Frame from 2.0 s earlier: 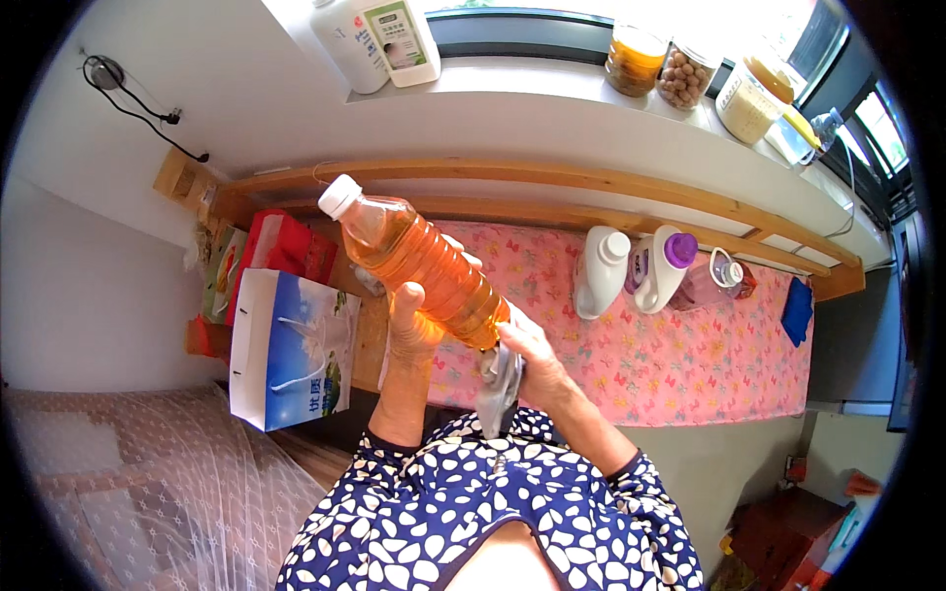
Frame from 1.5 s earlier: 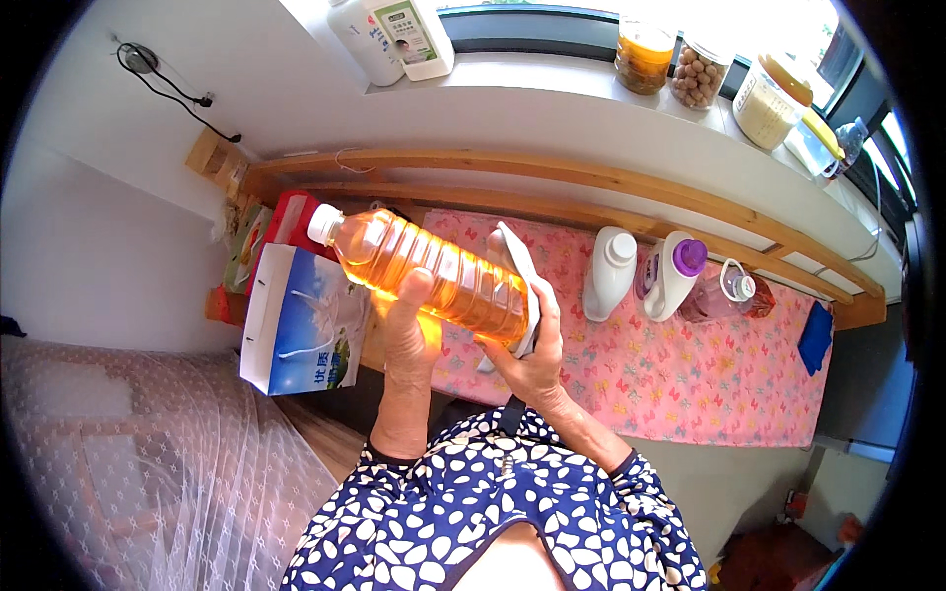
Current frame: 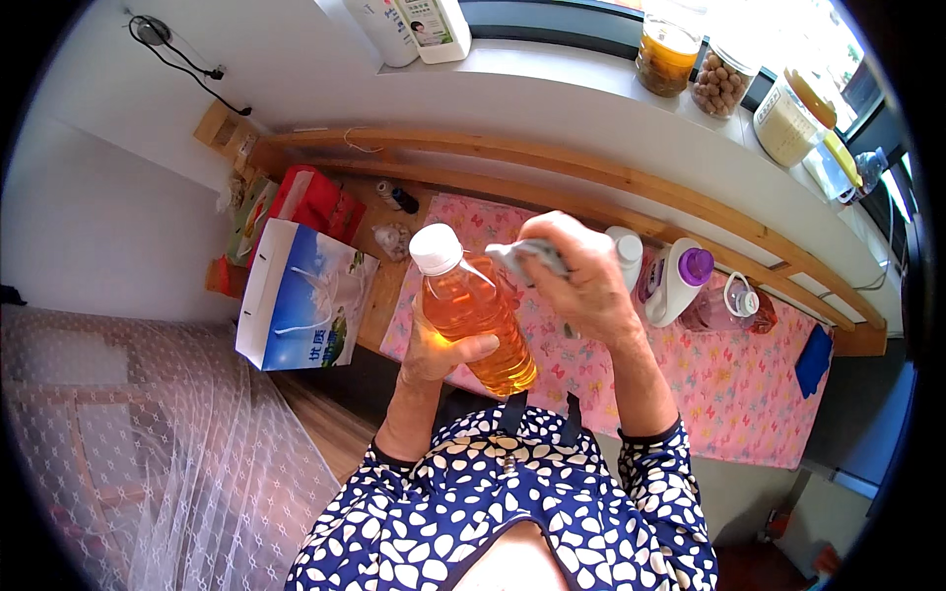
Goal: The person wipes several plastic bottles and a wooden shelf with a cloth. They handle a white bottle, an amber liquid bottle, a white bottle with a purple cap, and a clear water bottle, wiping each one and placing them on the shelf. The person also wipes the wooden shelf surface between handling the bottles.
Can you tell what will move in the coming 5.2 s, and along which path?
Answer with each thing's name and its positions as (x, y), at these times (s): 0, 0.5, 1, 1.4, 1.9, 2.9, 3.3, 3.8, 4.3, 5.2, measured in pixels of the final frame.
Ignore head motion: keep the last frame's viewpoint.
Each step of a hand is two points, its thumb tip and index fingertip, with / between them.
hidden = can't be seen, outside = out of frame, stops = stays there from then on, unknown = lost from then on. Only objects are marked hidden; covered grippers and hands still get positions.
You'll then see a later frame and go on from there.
amber liquid bottle with white cap: (476, 315) (498, 315) (498, 299) (483, 285) (470, 278) (437, 270) (413, 252) (417, 282) (438, 277) (528, 244)
grey cloth: (528, 260) (531, 243) (524, 241) (535, 270) (515, 380) (496, 361) (530, 241) (371, 125) (425, 131) (612, 170)
left hand: (494, 344)/(482, 263) (521, 352)/(499, 259) (527, 334)/(499, 249) (498, 303)/(478, 231) (456, 278)/(436, 221) (444, 283)/(428, 244) (429, 264)/(406, 235) (435, 293)/(408, 272) (454, 290)/(433, 265) (541, 260)/(527, 228)
right hand: (524, 262)/(526, 243) (539, 253)/(527, 225) (536, 247)/(529, 220) (538, 294)/(536, 255) (556, 311)/(526, 318) (496, 322)/(503, 301) (534, 226)/(540, 204) (373, 143)/(368, 121) (418, 146)/(419, 139) (610, 187)/(610, 164)

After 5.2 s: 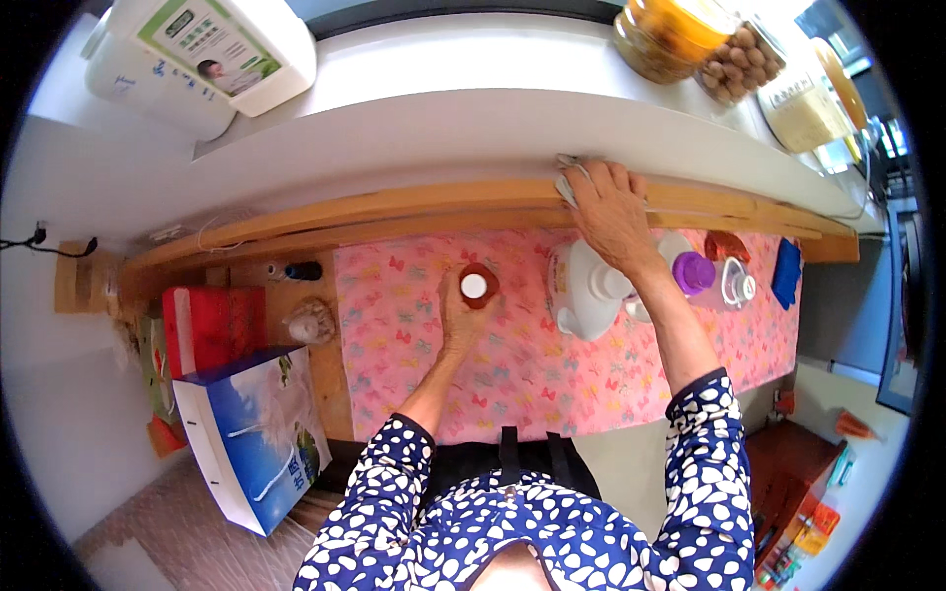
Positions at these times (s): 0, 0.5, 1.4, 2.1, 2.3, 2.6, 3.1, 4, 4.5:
amber liquid bottle with white cap: (476, 285) (462, 275) (429, 267) (417, 274) stops
grey cloth: (572, 179) (559, 174) (583, 167) (539, 169) (423, 169) (256, 213) (435, 185) (720, 195) (764, 198)
left hand: (496, 297)/(467, 265) (483, 284)/(457, 260) (442, 276)/(407, 250) (378, 264)/(325, 257) (309, 243)/(266, 229) (289, 231)/(245, 211) (317, 231)/(269, 203) (583, 206)/(580, 177) (591, 204)/(591, 162)
right hand: (574, 203)/(570, 172) (565, 203)/(558, 167) (591, 192)/(576, 157) (552, 196)/(533, 162) (444, 199)/(417, 169) (275, 230)/(254, 209) (451, 201)/(431, 174) (721, 211)/(719, 186) (767, 215)/(768, 190)

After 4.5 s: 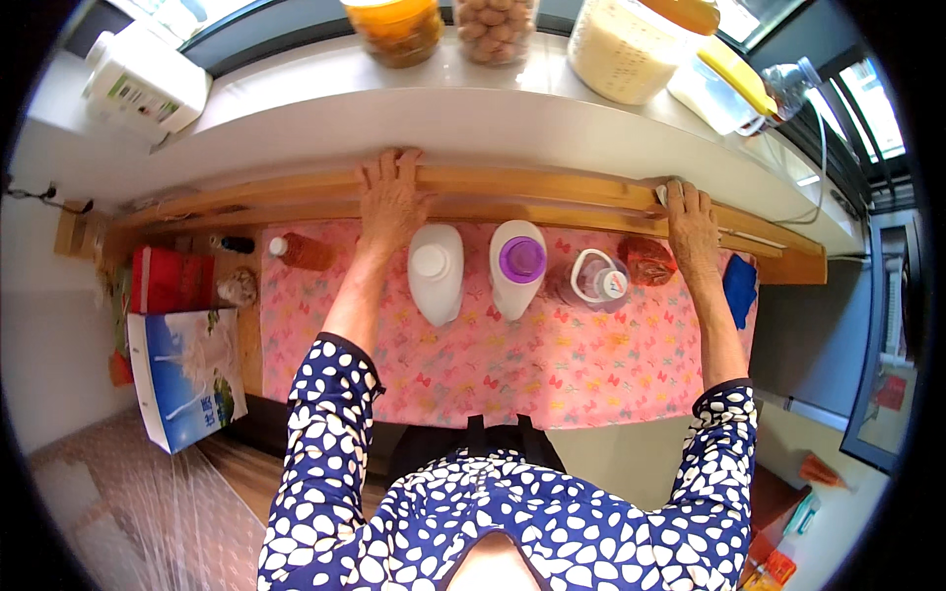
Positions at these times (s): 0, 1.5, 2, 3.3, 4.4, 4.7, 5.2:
grey cloth: (667, 192) (453, 360) (476, 347) (486, 333) (480, 398) (484, 370) (416, 351)
white detergent jug with white cap: (435, 272) (435, 348) (446, 345) (459, 324) (450, 375) (450, 385) (449, 385)
left hand: (428, 193)/(417, 153) (455, 369)/(428, 322) (398, 347)/(405, 348) (475, 355)/(439, 346) (478, 403)/(471, 390) (488, 411)/(478, 401) (490, 407)/(471, 396)
right hand: (672, 211)/(673, 183) (444, 328)/(435, 311) (476, 315)/(473, 298) (479, 311)/(464, 307) (477, 376)/(470, 350) (483, 369)/(475, 365) (450, 366)/(431, 354)

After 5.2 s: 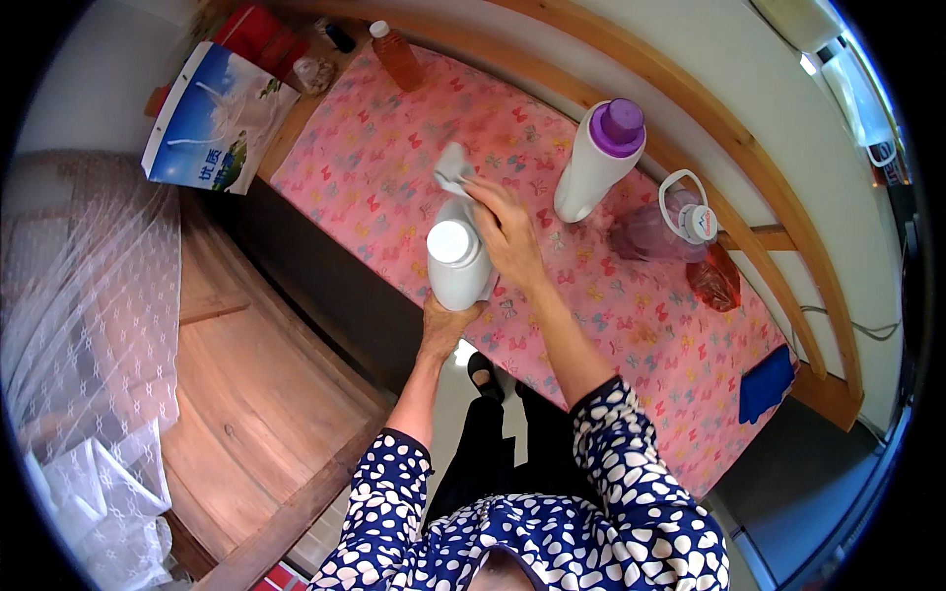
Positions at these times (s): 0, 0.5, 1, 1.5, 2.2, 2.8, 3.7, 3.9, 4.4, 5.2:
grey cloth: (454, 171) (480, 235) (547, 337) (466, 292) (538, 315) (484, 264) (543, 334) (561, 318) (568, 345) (567, 444)
white detergent jug with white cap: (458, 256) (472, 277) (499, 318) (511, 340) (507, 326) (513, 331) (505, 321) (510, 320) (560, 328) (626, 395)
left hand: (485, 305)/(472, 283) (470, 312)/(457, 284) (471, 286)/(468, 266) (459, 293)/(466, 279) (479, 288)/(467, 270) (483, 293)/(483, 278) (486, 319)/(500, 280) (484, 327)/(487, 287) (545, 366)/(540, 354) (526, 476)/(565, 439)
right hand: (478, 210)/(466, 188) (495, 235)/(482, 222) (539, 355)/(554, 331) (483, 289)/(474, 281) (548, 330)/(537, 310) (507, 270)/(496, 279) (545, 345)/(558, 328) (565, 333)/(562, 315) (588, 337)/(595, 320) (561, 502)/(582, 477)

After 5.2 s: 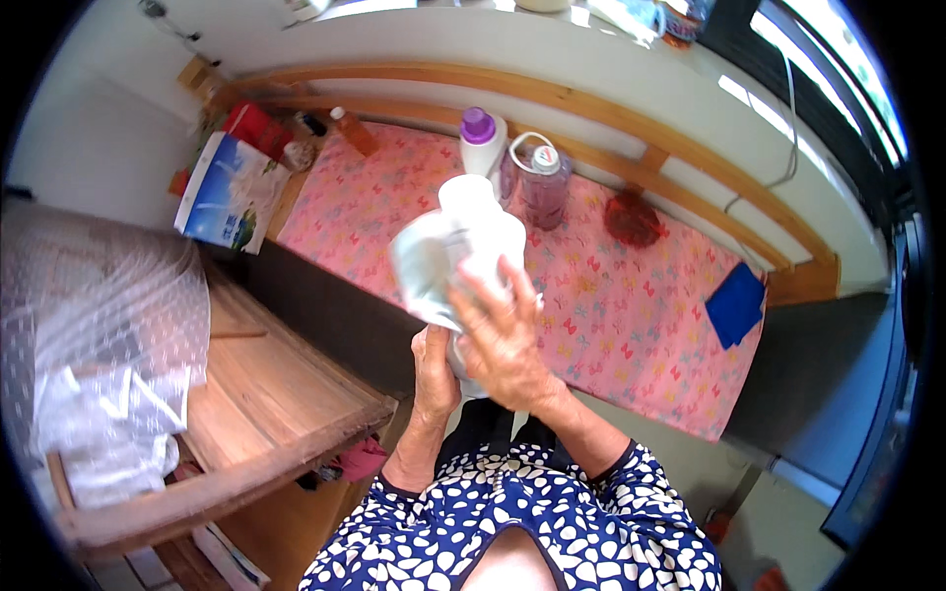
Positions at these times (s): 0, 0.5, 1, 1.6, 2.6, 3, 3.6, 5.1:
grey cloth: (433, 266) (506, 257) (472, 279) (447, 415) (430, 333) (483, 338) (443, 334) (518, 384)
white detergent jug with white cap: (485, 251) (465, 339) (385, 312) (333, 305) (367, 345) (413, 375) (470, 406) (495, 473)
left hand: (427, 313)/(466, 306) (438, 386)/(465, 395) (330, 364)/(383, 379) (258, 359)/(318, 368) (336, 381)/(381, 391) (418, 431)/(425, 421) (471, 482)/(472, 451) (461, 529)/(467, 503)
right hand: (463, 339)/(452, 291) (503, 239)/(486, 204) (463, 355)/(469, 297) (445, 333)/(407, 333) (439, 384)/(416, 367) (457, 277)/(437, 259) (500, 359)/(484, 338) (587, 405)/(536, 400)

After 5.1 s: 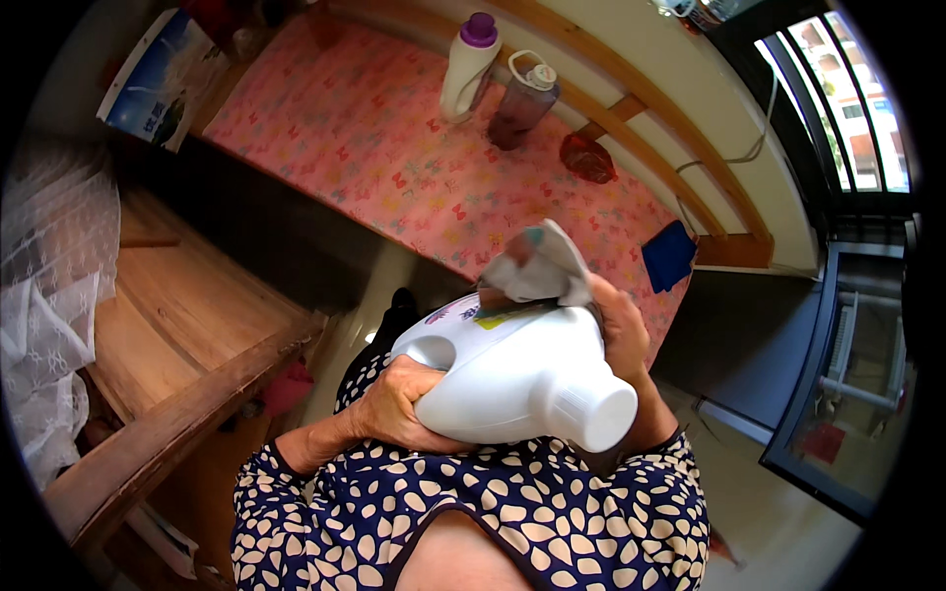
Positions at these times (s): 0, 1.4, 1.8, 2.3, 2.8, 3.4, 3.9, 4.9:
grey cloth: (535, 269) (462, 335) (476, 339) (470, 303) (492, 304) (518, 287) (534, 271) (567, 207)
white detergent jug with white cap: (510, 372) (426, 284) (428, 293) (417, 353) (439, 390) (466, 375) (453, 340) (522, 288)
left hand: (474, 446)/(481, 412) (425, 379)/(426, 356) (441, 427)/(463, 389) (331, 364)/(405, 257) (473, 339)/(491, 297) (449, 323)/(483, 302) (473, 274)/(476, 268) unknown
right hand: (613, 292)/(552, 288) (469, 262)/(437, 254) (453, 256)/(418, 255) (411, 243)/(380, 257) (414, 279)/(391, 291) (545, 295)/(519, 285) (533, 311)/(524, 279) (567, 254)/(550, 228)

